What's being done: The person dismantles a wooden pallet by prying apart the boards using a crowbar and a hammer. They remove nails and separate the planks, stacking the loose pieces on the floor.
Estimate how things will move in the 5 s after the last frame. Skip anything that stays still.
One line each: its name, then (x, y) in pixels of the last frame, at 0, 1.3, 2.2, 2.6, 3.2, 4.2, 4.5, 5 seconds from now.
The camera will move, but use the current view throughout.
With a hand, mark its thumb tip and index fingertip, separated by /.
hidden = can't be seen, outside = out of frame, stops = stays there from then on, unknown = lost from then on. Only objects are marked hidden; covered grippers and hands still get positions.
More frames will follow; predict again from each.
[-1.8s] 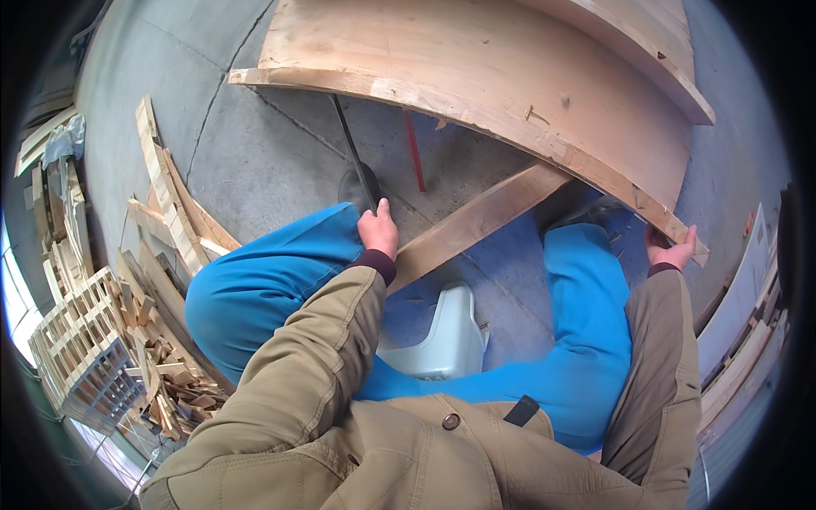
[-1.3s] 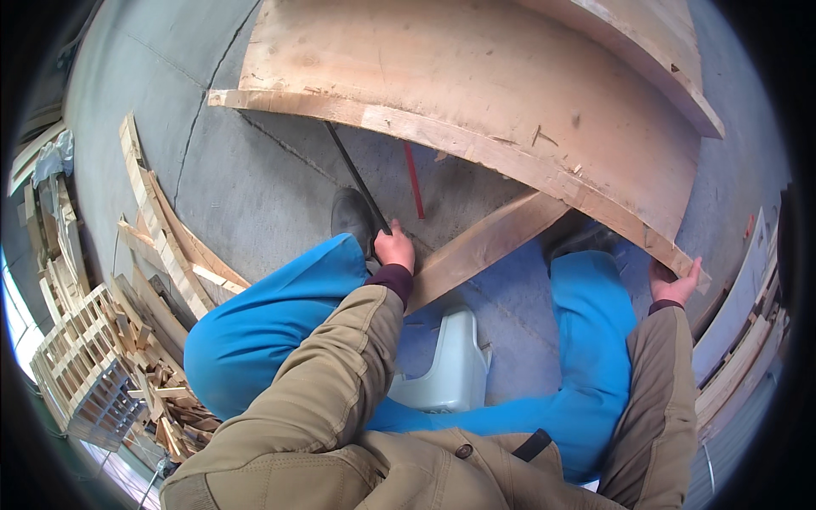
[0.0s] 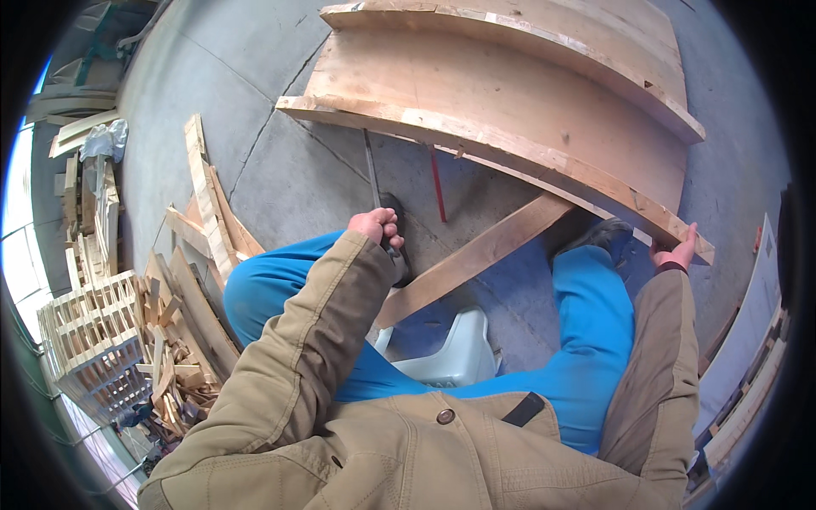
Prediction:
curved wooden beam: (510, 148) (524, 119) (512, 94) (504, 116) (488, 116) (488, 126) (476, 131) (477, 145)
dark steel crowbar: (374, 181) (246, 224) (283, 277) (309, 245) (311, 185) (319, 176) (320, 176) (328, 175)
left hand: (388, 208)/(391, 215) (219, 209)/(225, 221) (270, 296)/(283, 308) (309, 295)/(315, 304) (316, 233)/(321, 241) (329, 220)/(336, 230) (329, 222)/(334, 233) (342, 218)/(346, 231)
right hand: (695, 221)/(679, 228) (765, 289)/(741, 255) unknown

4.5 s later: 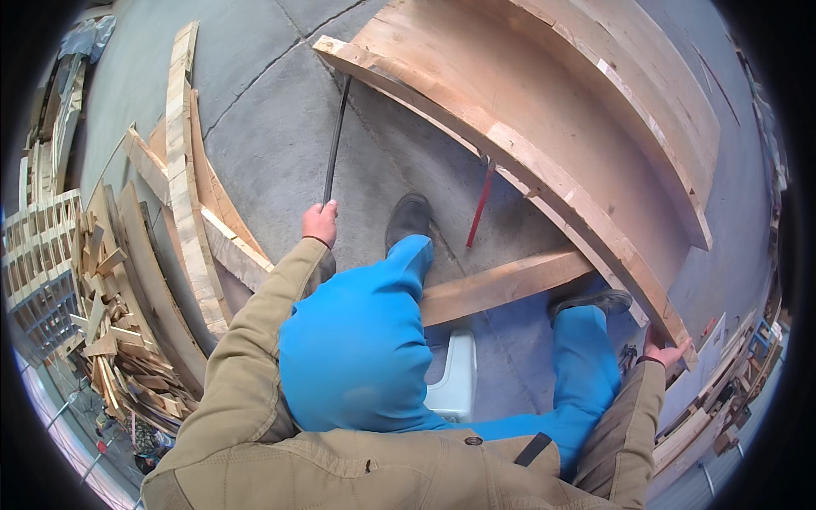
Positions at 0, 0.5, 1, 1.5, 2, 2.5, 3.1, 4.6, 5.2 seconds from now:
curved wooden beam: (516, 150) (509, 163) (507, 163) (518, 159) (505, 164) (474, 188) (512, 173) (560, 247) (610, 358)
dark steel crowbar: (335, 143) (341, 145) (334, 144) (325, 136) (334, 139) (331, 130) (333, 154) (325, 168) hidden
left hand: (332, 202)/(334, 216) (347, 200)/(346, 215) (340, 198)/(334, 213) (318, 185)/(315, 204) (330, 191)/(325, 207) (338, 166)/(337, 183) (326, 202)/(329, 217) (322, 235)/(316, 230) (491, 274)/(567, 218)
right hand: (690, 336)/(672, 326) (675, 338)/(656, 326) (674, 344)/(656, 329) (691, 351)/(676, 339) (671, 353)/(654, 339) (637, 320)/(627, 314) (660, 330)/(655, 320) (637, 397)/(653, 378) (627, 417)/(653, 388)

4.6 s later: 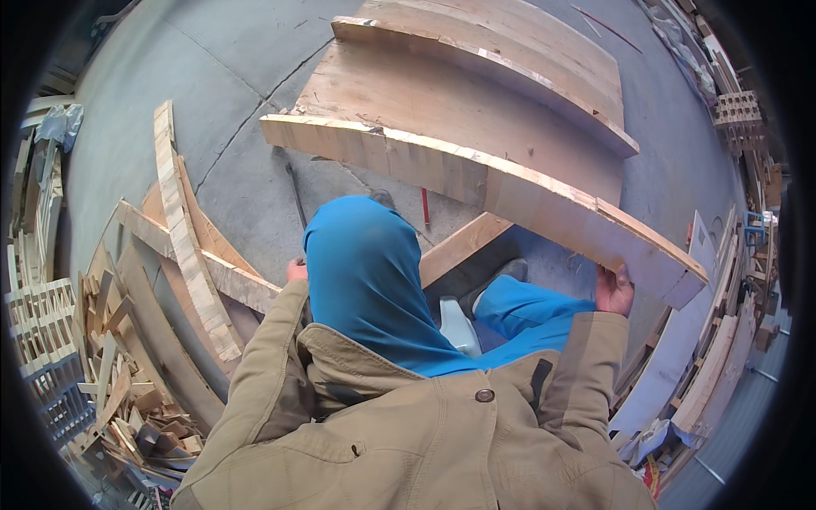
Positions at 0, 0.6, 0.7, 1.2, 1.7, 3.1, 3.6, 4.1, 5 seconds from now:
curved wooden beam: (491, 182) (554, 218) (554, 218) (550, 206) (547, 222) (500, 230) (479, 224) (471, 224) (537, 272)
dark steel crowbar: (300, 207) hidden hidden hidden hidden hidden hidden (320, 182) (320, 182)
left hand: (308, 257)/(302, 256) (427, 181)/(461, 131) (446, 192)/(472, 155) (459, 193)/(466, 168) (455, 202)/(460, 186) (434, 207)/(456, 176) (377, 185)/(384, 174) (396, 186)/(401, 178) (484, 226)/(495, 218)
right hand: (621, 268)/(627, 251) (613, 273)/(624, 245) (610, 272)/(621, 244) (595, 257)/(595, 253) (645, 287)/(653, 282) (570, 289)/(584, 264) (573, 282)/(577, 262) (573, 298)/(575, 284) (591, 341)/(598, 341)

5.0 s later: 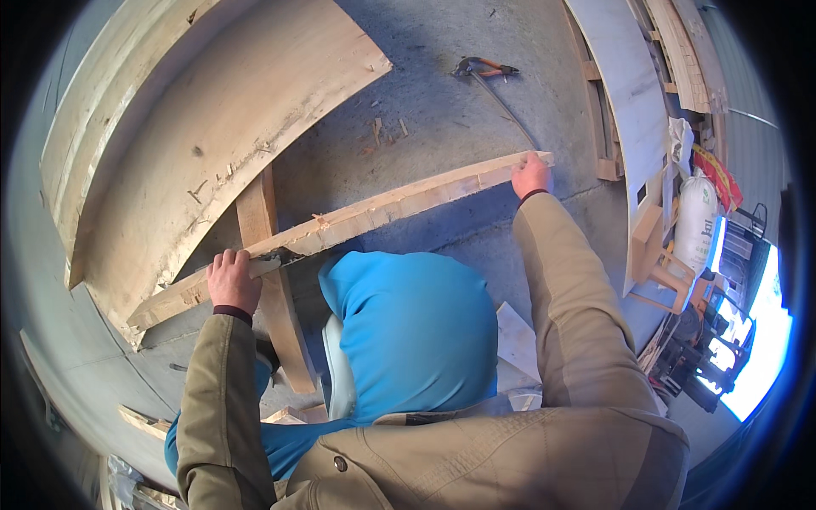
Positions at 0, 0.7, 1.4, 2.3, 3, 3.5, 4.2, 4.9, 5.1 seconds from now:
curved wooden beam: (351, 221) (315, 237) (296, 244) (269, 254) (293, 265) (288, 278) (227, 312) stops
steel claw hammer: (497, 99) (489, 84) (459, 106) (464, 135) (324, 129) (317, 147) (338, 181) (365, 162) (330, 175)
left hand: (253, 277)/(248, 260) (257, 283)/(250, 256) (259, 278)/(254, 256) (193, 294)/(188, 276) (256, 269)/(254, 267) (255, 281)/(243, 267) (287, 412)/(269, 394) (218, 351)/(208, 342) (211, 343)/(202, 335)
right hand: (514, 168)/(523, 158) (483, 100)/(503, 77) (464, 110)/(465, 101) (469, 147)/(473, 137) (351, 141)/(352, 124) (342, 157)/(344, 141) (362, 186)/(353, 161) (385, 168)/(382, 146) (351, 179)/(343, 159)

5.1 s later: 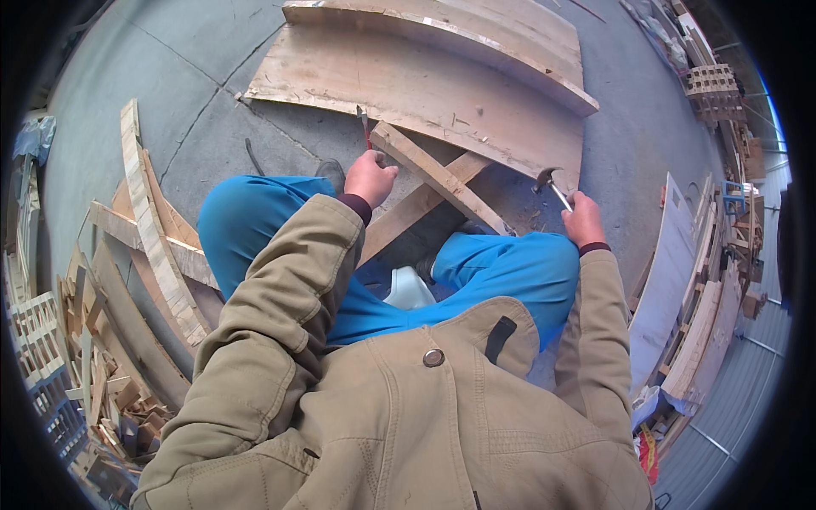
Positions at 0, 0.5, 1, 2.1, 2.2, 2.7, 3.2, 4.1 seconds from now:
steel claw hammer: (562, 199) (441, 125) (428, 119) (432, 130) (438, 127) (435, 133) (436, 134) (444, 136)
small wood chip: hidden hidden hidden hidden hidden hidden (380, 153) (400, 190)
left hand: (394, 166)/(384, 157) (315, 70)/(319, 69) (349, 100)/(351, 116) (369, 121)/(378, 136) (373, 127)/(379, 137) (379, 134)/(381, 141) (377, 147)/(375, 148) (394, 164)/(384, 149)
right hand: (566, 209)/(570, 201) (454, 158)/(458, 158) (437, 145)/(437, 156) (439, 153)/(444, 161) (443, 150)/(448, 159) (441, 155)/(445, 160) (442, 156)/(446, 159) (442, 153)/(441, 143)

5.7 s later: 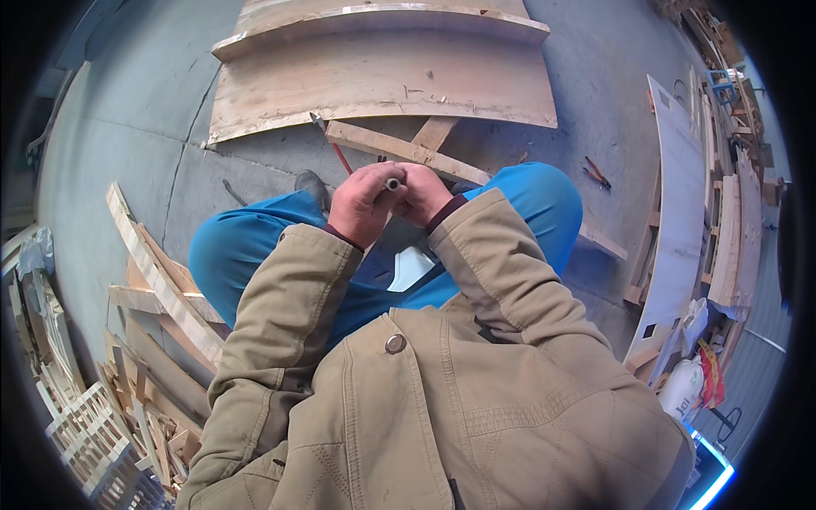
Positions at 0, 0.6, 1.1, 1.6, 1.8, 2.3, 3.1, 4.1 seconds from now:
steel claw hammer: (391, 182) (318, 125) (306, 117) (299, 114) (296, 116) (301, 112) (297, 105) (307, 105)
left hand: (402, 195)/(404, 175) (253, 91)/(263, 94) (236, 85)/(241, 89) (227, 79)/(232, 81) (225, 83)/(229, 86) (230, 78)/(236, 83) (235, 62)/(238, 66) (225, 42)/(239, 70)
right hand: (387, 171)/(381, 175) (391, 156)/(391, 158) (385, 152)/(385, 151) (386, 154)/(387, 153) (386, 155)/(386, 154) (384, 155)/(384, 153) (384, 156)/(384, 156) (387, 163)/(388, 162)

